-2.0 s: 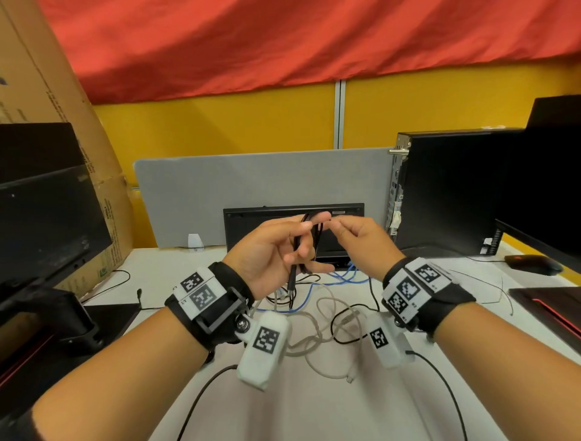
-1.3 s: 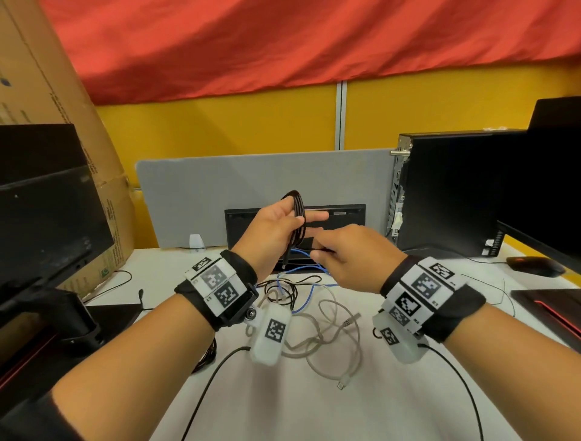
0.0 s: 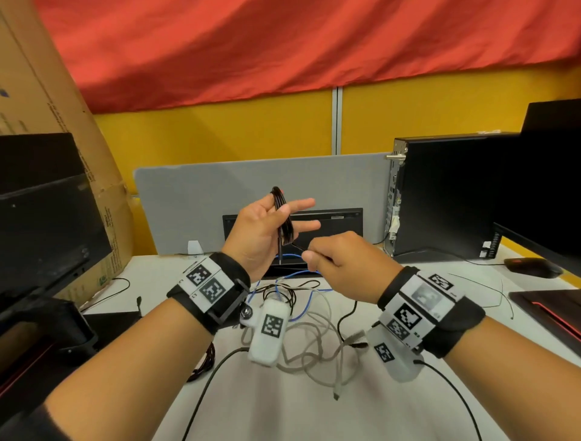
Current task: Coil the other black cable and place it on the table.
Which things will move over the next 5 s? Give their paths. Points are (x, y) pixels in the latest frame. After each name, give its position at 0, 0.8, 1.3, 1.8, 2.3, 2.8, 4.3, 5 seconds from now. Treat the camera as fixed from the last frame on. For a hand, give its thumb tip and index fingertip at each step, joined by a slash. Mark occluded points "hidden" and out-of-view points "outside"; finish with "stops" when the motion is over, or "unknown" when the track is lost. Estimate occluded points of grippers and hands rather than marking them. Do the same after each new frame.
black cable: (283, 216) (308, 237) (312, 255) (314, 253) (310, 262) (318, 250) (315, 247) (312, 245)
left hand: (289, 204)/(296, 196) (318, 246)/(319, 249) (302, 223)/(307, 246) (300, 221)/(307, 245) (300, 223)/(305, 239) (313, 222)/(310, 244) (298, 214)/(302, 231) (292, 212)/(299, 231)
right hand: (303, 253)/(316, 272) (338, 216)/(333, 217) (323, 226)/(318, 214) (324, 236)/(314, 238) (313, 232)/(306, 225) (336, 202)/(330, 220) (330, 210)/(328, 204) (326, 230)/(314, 235)

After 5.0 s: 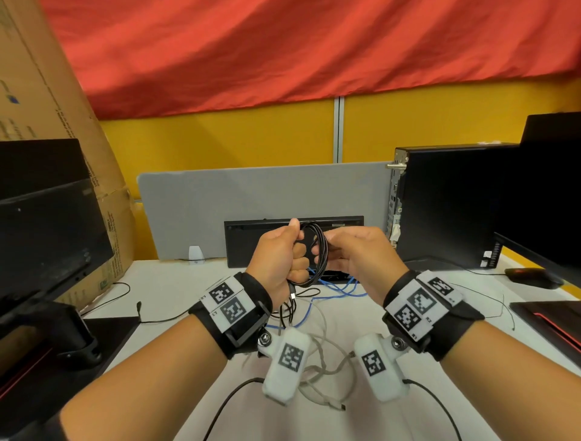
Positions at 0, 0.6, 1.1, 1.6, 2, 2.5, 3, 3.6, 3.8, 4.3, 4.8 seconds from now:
black cable: (313, 253) (318, 246) (317, 260) (305, 249) (308, 246) (305, 241) (308, 240) (312, 251) (314, 249) (313, 253) (304, 250)
left hand: (294, 220)/(300, 238) (299, 214)/(307, 233) (301, 219)/(306, 241) (283, 221)/(289, 238) (284, 218)/(290, 234) (278, 214)/(288, 230) (288, 221)/(297, 235) (300, 235)/(311, 229) (297, 237)/(314, 232) (307, 222)/(310, 236) (296, 219)/(298, 232)
right hand: (327, 238)/(315, 242) (309, 254)/(309, 252) (308, 241)/(304, 228) (349, 211)/(333, 213) (335, 233)/(334, 237) (324, 240)/(312, 241) (323, 234)/(317, 241) (309, 251)/(309, 254) (312, 250)/(308, 254) (326, 261)/(336, 276) (319, 249)/(315, 254)

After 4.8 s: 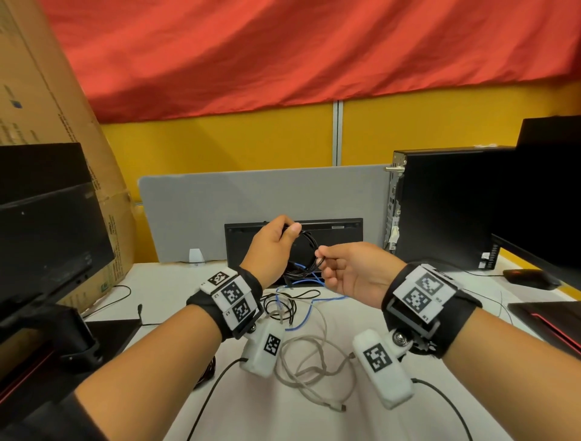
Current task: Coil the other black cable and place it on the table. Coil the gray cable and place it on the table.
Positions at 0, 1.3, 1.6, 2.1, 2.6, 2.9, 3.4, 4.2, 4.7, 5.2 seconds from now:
black cable: (304, 252) (309, 254) (317, 256) (317, 254) (303, 245) (302, 248) (241, 281) (212, 362) (222, 357) (222, 357)
gray cable: (314, 371) (314, 371) (314, 371) (314, 371) (314, 371) (314, 371) (314, 371) (314, 371) (300, 362) (308, 309)
left hand: (297, 222)/(298, 234) (288, 237)/(298, 242) (297, 242)/(307, 245) (302, 254)/(309, 254) (282, 243)/(287, 240) (280, 246)/(291, 246) (231, 257)/(234, 261) (213, 344)/(208, 342) (269, 310)/(268, 313) (289, 230)/(292, 243)
right hand: (319, 251)/(315, 256) (321, 251)/(325, 245) (325, 258)/(331, 240) (320, 262)/(322, 241) (328, 256)/(324, 261) (316, 268)/(315, 273) (289, 310)/(286, 315) (278, 345)/(273, 327) (279, 328)/(270, 315) (315, 255)/(314, 240)

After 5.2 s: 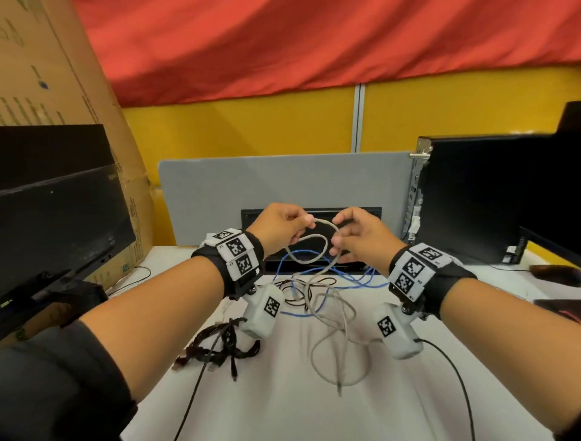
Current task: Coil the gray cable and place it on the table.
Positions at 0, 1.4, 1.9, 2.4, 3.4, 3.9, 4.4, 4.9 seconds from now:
gray cable: (327, 296) (381, 174) (367, 178) (359, 176) (340, 258) (359, 236) (353, 194) (343, 237)
left hand: (309, 216)/(312, 229) (254, 180)/(246, 199) (235, 192)/(228, 208) (224, 177)/(214, 193) (278, 173)/(276, 145) (296, 206)/(295, 175) (329, 220)/(357, 217) (318, 177)/(335, 181)
right hand: (335, 242)/(334, 227) (418, 171)/(415, 182) (408, 174)/(404, 181) (406, 176)/(400, 182) (362, 280)/(381, 293) (355, 211)/(387, 240) (380, 168)/(391, 196) (333, 241)/(337, 257)

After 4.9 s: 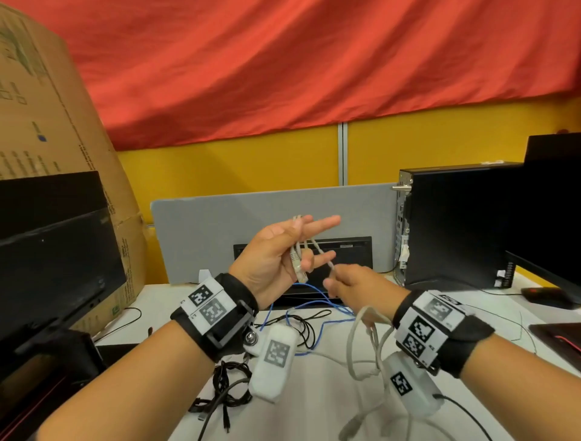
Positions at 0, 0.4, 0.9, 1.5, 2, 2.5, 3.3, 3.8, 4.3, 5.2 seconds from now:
gray cable: (331, 273) (328, 299) (343, 255) (318, 272) (307, 265) (312, 265) (296, 255) (287, 271) (320, 253) (321, 268)
left hand: (302, 219)/(319, 220) (321, 240)/(314, 210) (300, 263)/(305, 264) (280, 231)/(286, 254) (283, 232)/(286, 251) (287, 229)/(288, 249) (265, 210)/(286, 213) (292, 239)/(299, 244) (306, 241)/(317, 276) (297, 247)/(308, 274)
right hand: (322, 278)/(327, 293) (314, 328)/(299, 311) (357, 257)/(324, 251) (374, 276)/(359, 278) (374, 265)/(364, 257) (333, 271)/(314, 254) (332, 301)/(345, 319) (306, 301)/(343, 308) (324, 246)/(336, 257) (323, 263)/(322, 234)

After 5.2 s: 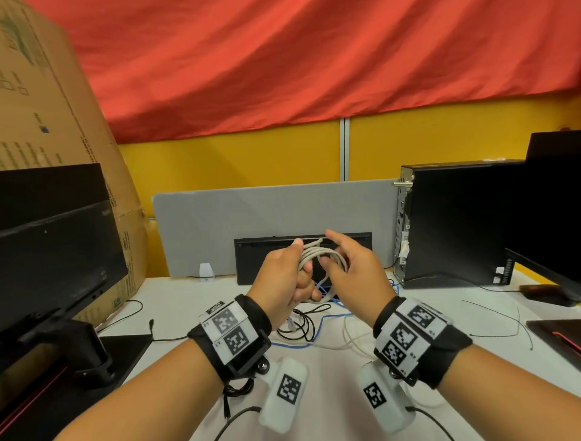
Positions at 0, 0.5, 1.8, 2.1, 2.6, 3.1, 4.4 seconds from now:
gray cable: (322, 261) (320, 268) (317, 262) (315, 259) (319, 271) (318, 259) (310, 252)
left hand: (298, 240)/(309, 267) (308, 244)/(304, 271) (316, 240)/(310, 257) (309, 241)/(305, 256) (313, 245)/(308, 262) (304, 231)/(304, 250) (303, 224)/(301, 244)
right hand: (324, 256)/(324, 228) (326, 257)/(323, 261) (321, 236)/(327, 255) (338, 239)/(327, 244) (346, 247)/(342, 252) (333, 247)/(319, 249) (321, 256)/(331, 268)

